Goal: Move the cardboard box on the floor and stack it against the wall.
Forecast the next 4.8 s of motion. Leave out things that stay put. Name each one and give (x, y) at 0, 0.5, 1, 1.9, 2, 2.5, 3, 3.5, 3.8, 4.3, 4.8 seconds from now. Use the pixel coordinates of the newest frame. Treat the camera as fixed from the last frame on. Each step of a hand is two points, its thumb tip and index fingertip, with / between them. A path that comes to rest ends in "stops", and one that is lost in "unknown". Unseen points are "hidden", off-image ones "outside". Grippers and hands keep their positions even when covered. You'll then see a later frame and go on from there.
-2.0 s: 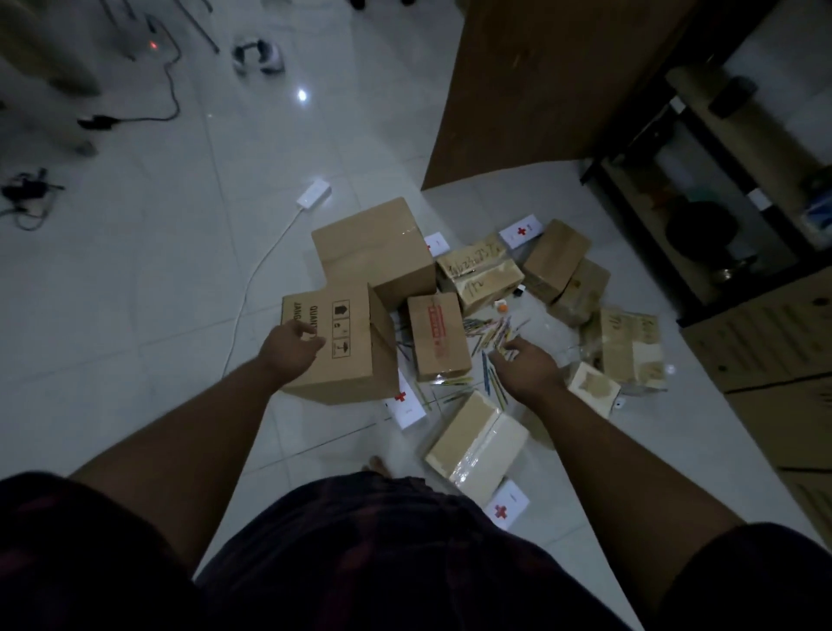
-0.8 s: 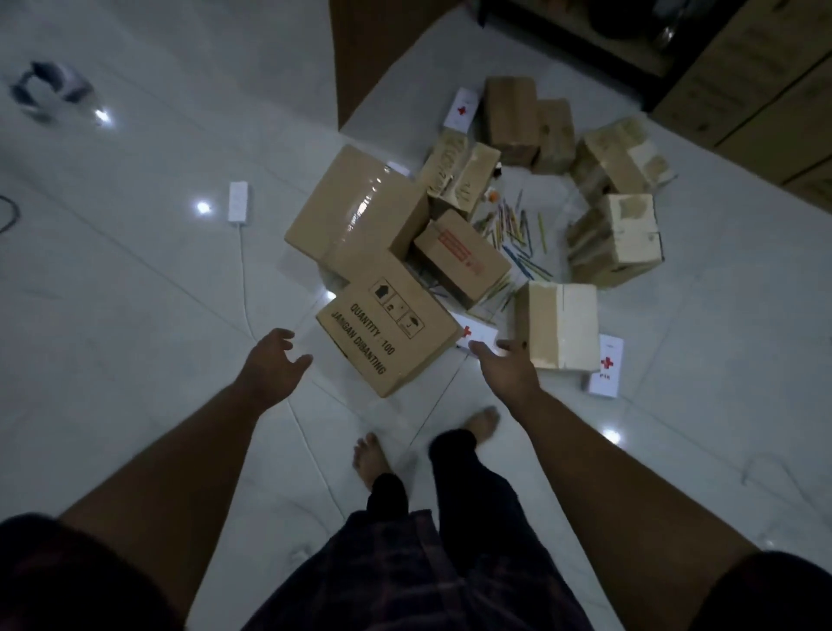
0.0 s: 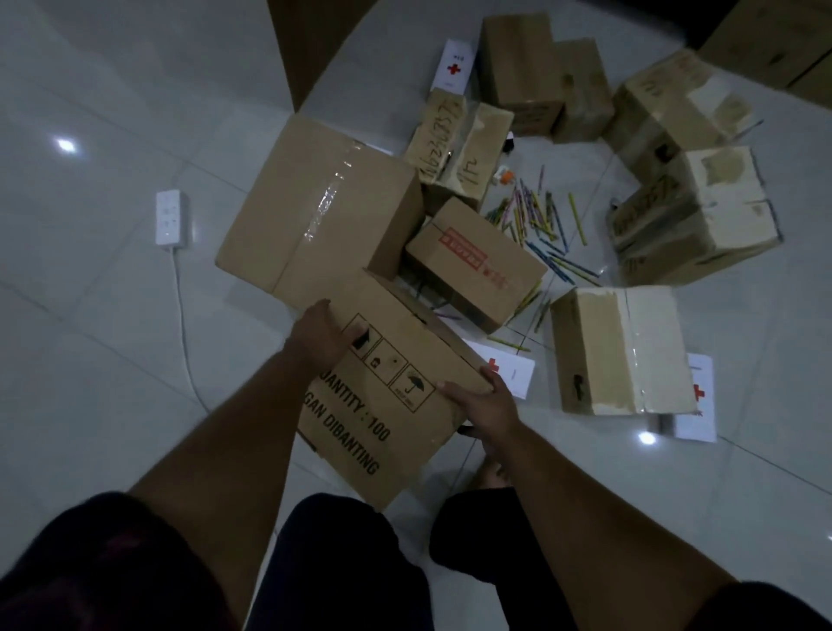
brown cardboard box with black printing: (387, 388) (410, 423) (573, 423) outside outside outside outside outside outside outside outside
left hand: (373, 318)/(334, 308) (384, 369)/(338, 345) (625, 284)/(588, 340) unknown
right hand: (436, 382)/(477, 370) (533, 397)/(561, 395) outside unknown

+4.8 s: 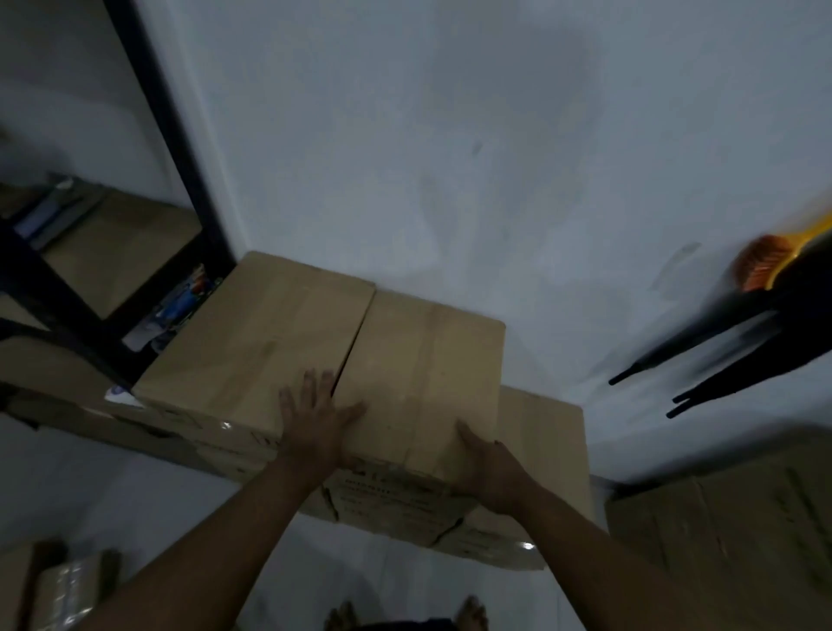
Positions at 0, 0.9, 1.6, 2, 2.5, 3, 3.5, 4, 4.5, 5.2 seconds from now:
brown cardboard box with black printing: (416, 401) (415, 407) (407, 432) stops
left hand: (360, 470)/(361, 406) (353, 469)/(354, 417) outside outside unknown
right hand: (437, 488)/(462, 419) (469, 487)/(475, 430) (441, 552)/(419, 497) outside outside outside unknown

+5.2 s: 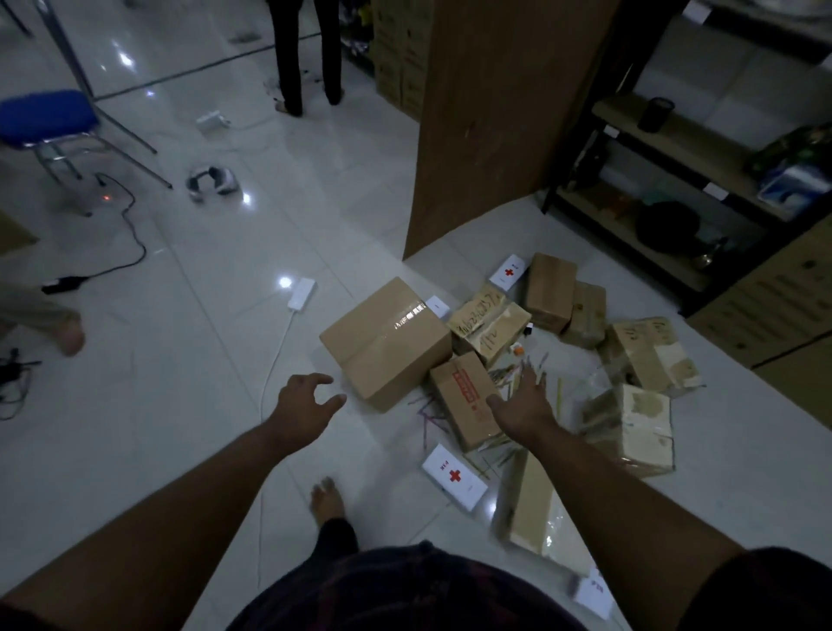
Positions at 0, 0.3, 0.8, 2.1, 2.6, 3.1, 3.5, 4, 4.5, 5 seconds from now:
large brown cardboard box with clear tape: (386, 342) (386, 342) (386, 342) (391, 341) (406, 278) (437, 236) (473, 278) (588, 447) (825, 627) outside
left hand: (345, 398)/(330, 385) (290, 346)/(284, 335) (309, 295)/(306, 286) (373, 308)/(368, 307) (381, 228)/(375, 218) (399, 181)/(400, 162) (440, 208)/(457, 172) (574, 377)/(592, 293) outside outside
right hand: (486, 389)/(531, 363) (425, 362)/(471, 350) (401, 319)/(449, 319) (396, 322)/(426, 338) (411, 257)/(463, 273) (427, 211)/(488, 221) (469, 261)/(526, 282) (624, 485)/(733, 558) outside outside

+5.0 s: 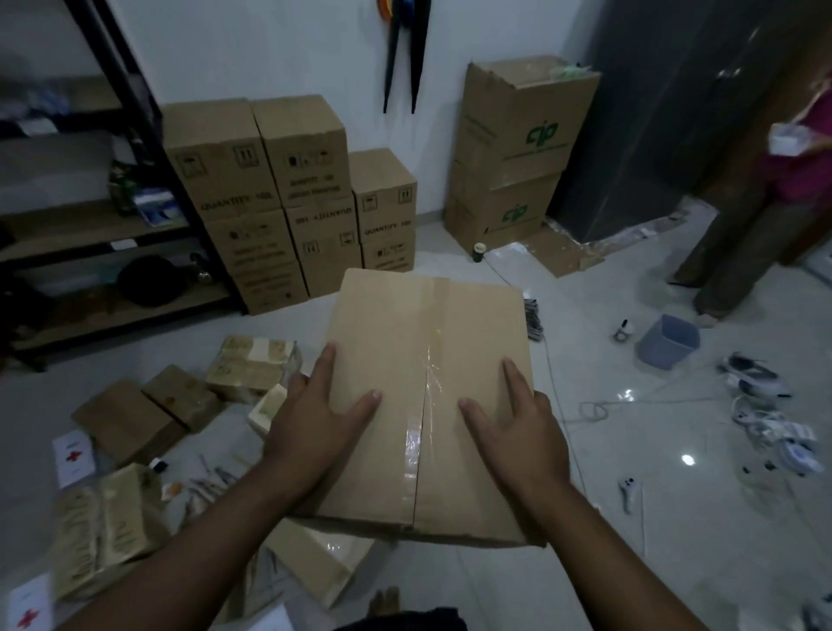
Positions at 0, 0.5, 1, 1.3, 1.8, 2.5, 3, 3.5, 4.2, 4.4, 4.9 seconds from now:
large brown cardboard box with clear tape: (426, 406) (468, 313) (466, 250) (446, 206) (418, 167) (385, 150) (383, 151) (381, 154) (370, 144) stops
left hand: (376, 389)/(326, 338) (472, 271)/(420, 247) (473, 194)/(431, 181) (443, 147)/(407, 137) (416, 113)/(390, 104) (388, 98)/(364, 93) (380, 107)/(356, 105) (396, 120)/(363, 107) (375, 118)/(359, 102) (365, 117)/(350, 102) (366, 124)/(355, 110)
right hand: (469, 395)/(516, 354) (539, 259)/(554, 233) (522, 181)/(530, 163) (485, 135)/(495, 120) (450, 99)/(457, 89) (411, 95)/(415, 86) (396, 98)/(397, 91) (397, 103)/(396, 93) (397, 105)/(392, 94) (401, 115)/(388, 93) (403, 115)/(388, 95)

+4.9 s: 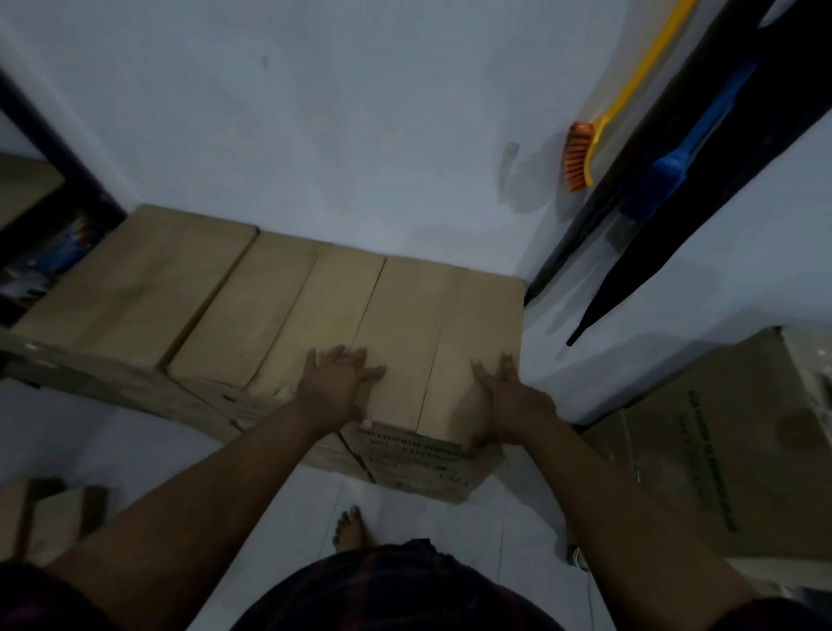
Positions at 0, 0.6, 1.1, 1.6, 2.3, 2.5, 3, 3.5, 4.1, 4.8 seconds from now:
large brown cardboard box with clear tape: (439, 362) (483, 363) stops
left hand: (370, 425)/(383, 364) (270, 539)/(271, 503) outside outside outside outside outside outside outside outside
right hand: (461, 452)/(478, 355) (429, 467)/(424, 412) (363, 509)/(363, 444) outside outside outside outside outside outside outside

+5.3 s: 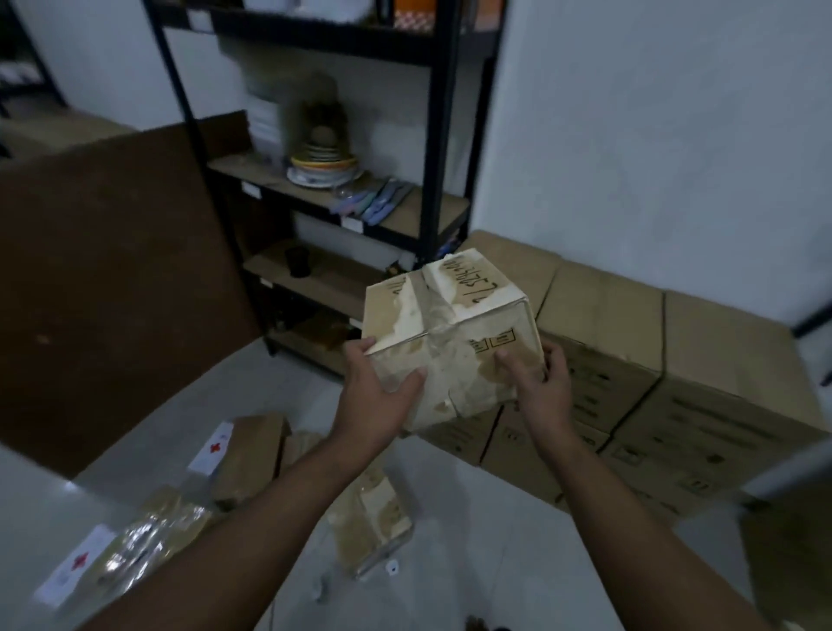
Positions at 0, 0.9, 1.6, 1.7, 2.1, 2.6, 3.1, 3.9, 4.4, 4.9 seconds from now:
small worn white and brown box with handwriting: (451, 338) (544, 270) (509, 251) (507, 246) (498, 237) stops
left hand: (422, 368)/(377, 343) (524, 262)/(506, 229) (471, 257)/(476, 245) (473, 257)/(476, 237) (466, 255)/(469, 223) (471, 260)/(468, 222) (440, 300)/(441, 291) (354, 397)/(345, 393) (338, 462)/(326, 455) (334, 491)/(320, 488)
right hand: (503, 351)/(526, 341) (590, 281)/(605, 275) (537, 281)/(536, 251) (534, 274)/(532, 245) (520, 254)/(519, 233) (524, 255)/(519, 230) (525, 284)/(541, 240) (466, 365)/(459, 365) (446, 389)/(440, 390) (443, 430)/(441, 404)

